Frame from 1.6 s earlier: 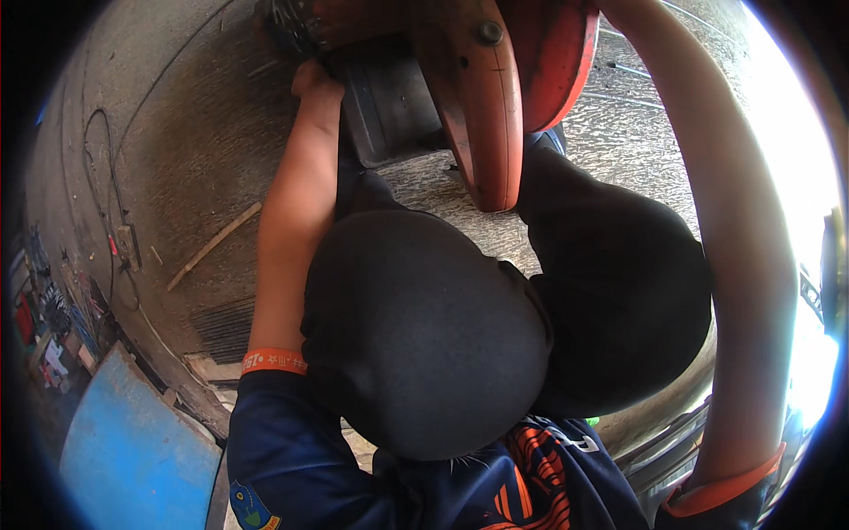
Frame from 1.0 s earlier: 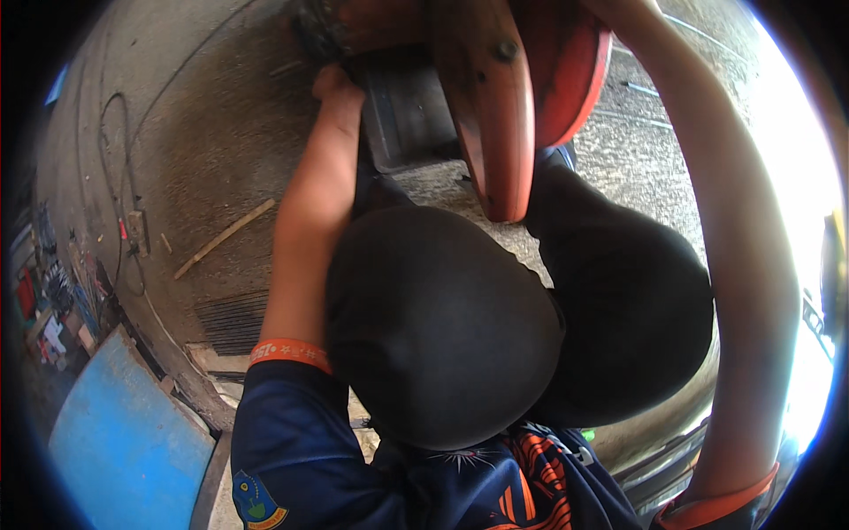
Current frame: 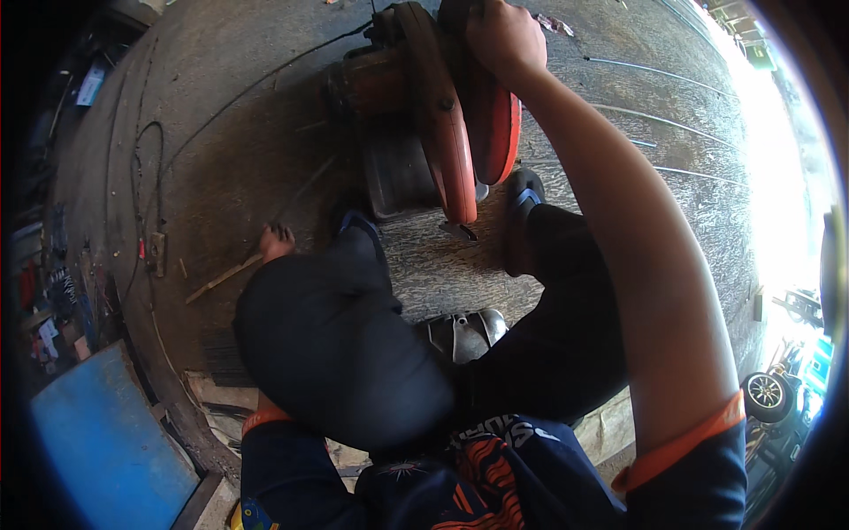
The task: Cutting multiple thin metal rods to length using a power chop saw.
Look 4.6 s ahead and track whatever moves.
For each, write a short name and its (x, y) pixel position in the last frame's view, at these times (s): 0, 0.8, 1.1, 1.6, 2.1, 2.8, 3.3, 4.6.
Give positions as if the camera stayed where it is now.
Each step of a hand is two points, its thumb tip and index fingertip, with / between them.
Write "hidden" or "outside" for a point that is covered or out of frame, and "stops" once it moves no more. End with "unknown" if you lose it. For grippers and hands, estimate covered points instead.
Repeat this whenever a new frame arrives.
metal vise crank handle: (466, 231) (466, 231) (466, 231) (453, 228) (466, 223) (456, 225) (448, 226) (459, 233)
left hand: (264, 222)/(274, 219) (473, 124)/(474, 106) (462, 127)/(473, 114) (462, 129)/(470, 120) (462, 128)/(471, 119) (464, 129)/(472, 120) (466, 134)/(474, 123) (469, 135)/(478, 125)
right hand: (480, 10)/(486, 10) (512, 91)/(509, 75) (453, 244)/(465, 233) (447, 209)/(439, 213) (440, 226)/(460, 206) (446, 206)/(437, 213) (465, 202)/(438, 199) (421, 200)/(443, 198)

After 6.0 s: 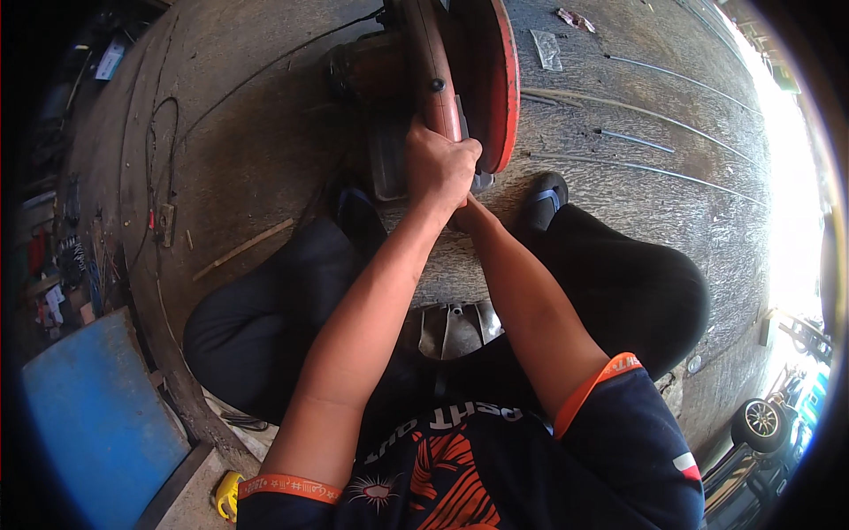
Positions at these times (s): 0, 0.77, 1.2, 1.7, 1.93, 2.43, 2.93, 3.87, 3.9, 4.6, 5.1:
red chop saw: (444, 79) (441, 53) (449, 44) (442, 31) (442, 29) (440, 38) (439, 48) (445, 56) (445, 58) (443, 63) (442, 66)
left hand: (470, 141)/(447, 120) (470, 100)/(461, 102) (471, 31)/(466, 39) (463, 17)/(458, 18) (462, 20)/(453, 17) (463, 47)/(458, 55) (463, 83)/(457, 105) (472, 131)/(447, 96) (472, 132)/(447, 97) (466, 136)/(445, 110) (471, 144)/(446, 112)
right hand: (429, 198)/(429, 195) (435, 206)/(437, 208) (436, 204)/(441, 208) (467, 190)/(465, 203) (533, 115)/(537, 115) (481, 25)/outside (487, 49)/(520, 11) (490, 79)/(518, 48) (491, 80)/(519, 49) (490, 90)/(517, 57) (490, 94)/(517, 63)

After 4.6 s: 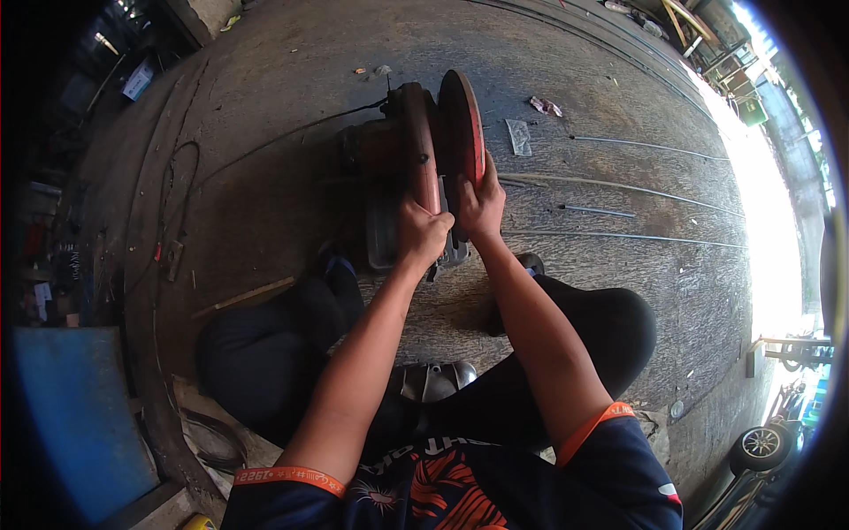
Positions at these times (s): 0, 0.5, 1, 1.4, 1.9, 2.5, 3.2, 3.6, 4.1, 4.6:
left hand: (444, 212)/(429, 191) (448, 218)/(430, 193) (446, 221)/(429, 199) (447, 224)/(430, 199) (445, 224)/(431, 205) stops
right hand: (464, 175)/(485, 148) (464, 179)/(486, 153) (463, 182)/(487, 156) (463, 184)/(486, 158) (461, 185)/(487, 160) (462, 187)/(486, 163) stops

